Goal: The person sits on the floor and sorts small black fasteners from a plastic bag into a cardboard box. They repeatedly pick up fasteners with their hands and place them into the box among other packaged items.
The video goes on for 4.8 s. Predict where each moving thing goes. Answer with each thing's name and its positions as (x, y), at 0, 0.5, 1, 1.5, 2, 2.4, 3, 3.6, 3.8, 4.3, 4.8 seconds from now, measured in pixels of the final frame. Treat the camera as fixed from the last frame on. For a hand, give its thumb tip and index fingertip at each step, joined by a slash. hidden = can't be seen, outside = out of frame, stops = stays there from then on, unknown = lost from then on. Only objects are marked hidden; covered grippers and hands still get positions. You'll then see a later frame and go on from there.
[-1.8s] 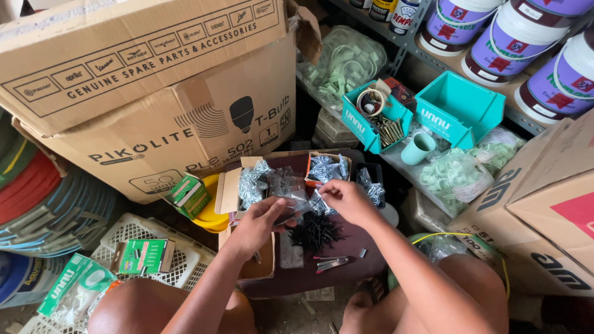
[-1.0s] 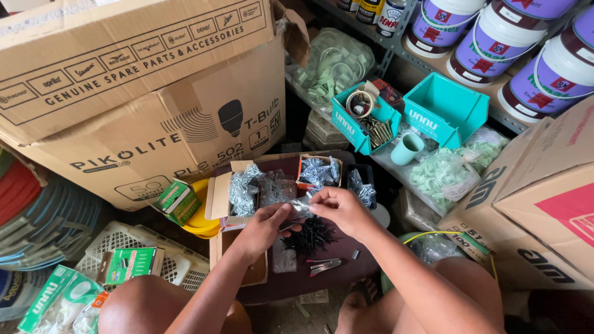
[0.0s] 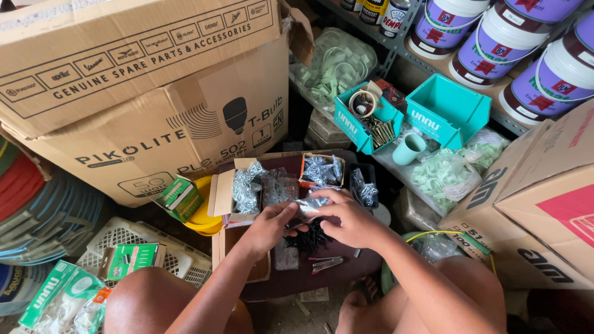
small clear plastic bag: (304, 211) (302, 213) (297, 213) (286, 206) (287, 202) (300, 209) (300, 214) (302, 209) (303, 209) (298, 222) (297, 240)
left hand: (295, 204)/(308, 212) (292, 203)/(307, 210) (284, 205)/(296, 214) (275, 202)/(286, 207) (276, 200)/(286, 204) (291, 204)/(301, 212) (293, 203)/(305, 210) (292, 199)/(303, 206) (291, 198)/(302, 207) (292, 204)/(300, 222) (294, 218)/(302, 236)
right hand: (323, 223)/(309, 215) (319, 222)/(307, 214) (321, 222)/(320, 219) (311, 230)/(315, 228) (323, 199)/(323, 192) (314, 213)/(313, 208) (313, 213)/(306, 210) (314, 222)/(301, 207) (314, 220)/(302, 205) (322, 225)/(313, 224) (319, 222)/(318, 220)

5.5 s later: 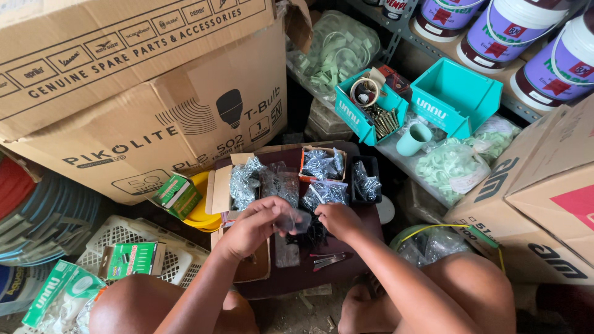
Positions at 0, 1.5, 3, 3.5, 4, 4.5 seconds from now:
small clear plastic bag: (293, 221) (299, 208) (293, 253) (304, 247) (310, 239) (309, 236)
left hand: (280, 209)/(294, 216) (290, 202)/(300, 209) (293, 230)/(303, 244) (303, 225)/(314, 239) (310, 217)/(321, 233) (306, 215)/(318, 229)
right hand: (320, 217)/(318, 215) (320, 210)/(309, 204) (319, 219)/(318, 216) (317, 237)/(317, 219) (317, 229)/(315, 220) (319, 218)/(314, 217)

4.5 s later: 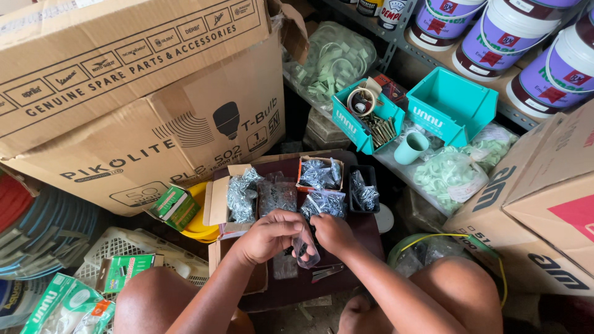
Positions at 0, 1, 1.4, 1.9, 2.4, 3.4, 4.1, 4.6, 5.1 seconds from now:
small clear plastic bag: (305, 249) (293, 232) (293, 264) (290, 259) (293, 255) (298, 213) (300, 220) (294, 209) (284, 202)
left hand: (303, 227)/(314, 242) (287, 216)/(295, 228) (292, 237)/(302, 252) (289, 234)/(298, 249) (291, 231)/(301, 245) (284, 204)/(293, 213) (296, 208)/(306, 216) (285, 201)/(294, 207) (273, 196)/(281, 200)
right hand: (318, 227)/(313, 226) (318, 236)/(312, 228) (314, 231)/(311, 227) (315, 212)/(317, 213) (330, 198)/(322, 190) (331, 205)/(330, 197) (312, 216)/(310, 210) (308, 214)/(303, 213) (313, 205)/(312, 206)

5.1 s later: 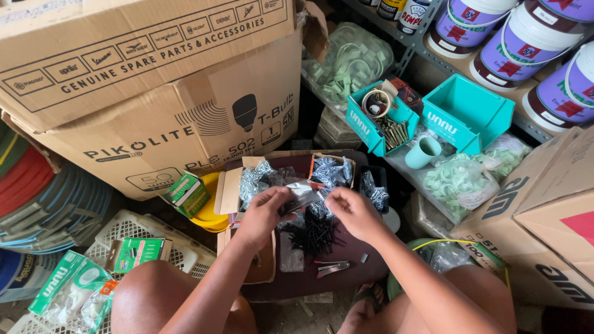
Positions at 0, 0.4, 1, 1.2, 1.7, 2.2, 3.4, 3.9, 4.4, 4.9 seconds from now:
small clear plastic bag: (299, 196) (294, 195) (296, 200) (295, 200) (311, 204) (308, 211) (313, 217) (301, 204) (303, 207) (294, 201)
left hand: (288, 189)/(296, 194) (283, 190)/(291, 195) (284, 192)/(293, 196) (284, 192)/(293, 196) (296, 197)/(304, 203) (301, 201)/(310, 209) (306, 206)/(315, 216) (290, 194)/(298, 202) (292, 200)/(300, 206) (282, 193)/(292, 199)
right hand: (326, 202)/(324, 203) (322, 245)/(317, 237) (315, 240)/(314, 241) (318, 215)/(317, 210) (327, 197)/(325, 192) (315, 209)/(317, 199) (315, 218)/(313, 206) (329, 202)/(324, 200) (315, 224)/(316, 223) (330, 195)/(330, 189)

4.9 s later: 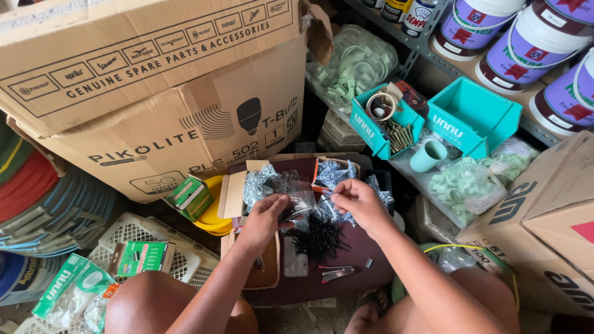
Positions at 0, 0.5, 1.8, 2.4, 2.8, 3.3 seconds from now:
small clear plastic bag: (297, 204) (306, 214) (300, 208) (303, 211) (303, 210) (308, 212)
left hand: (286, 197)/(295, 202) (297, 203)/(306, 208) (286, 200)/(297, 205) (289, 201)/(302, 205) (287, 201)/(300, 205) (292, 204)/(304, 207)
right hand: (333, 198)/(334, 192) (320, 207)/(317, 201) (336, 233)/(339, 237) (325, 234)/(327, 229) (326, 216)/(324, 213) (333, 206)/(329, 201)

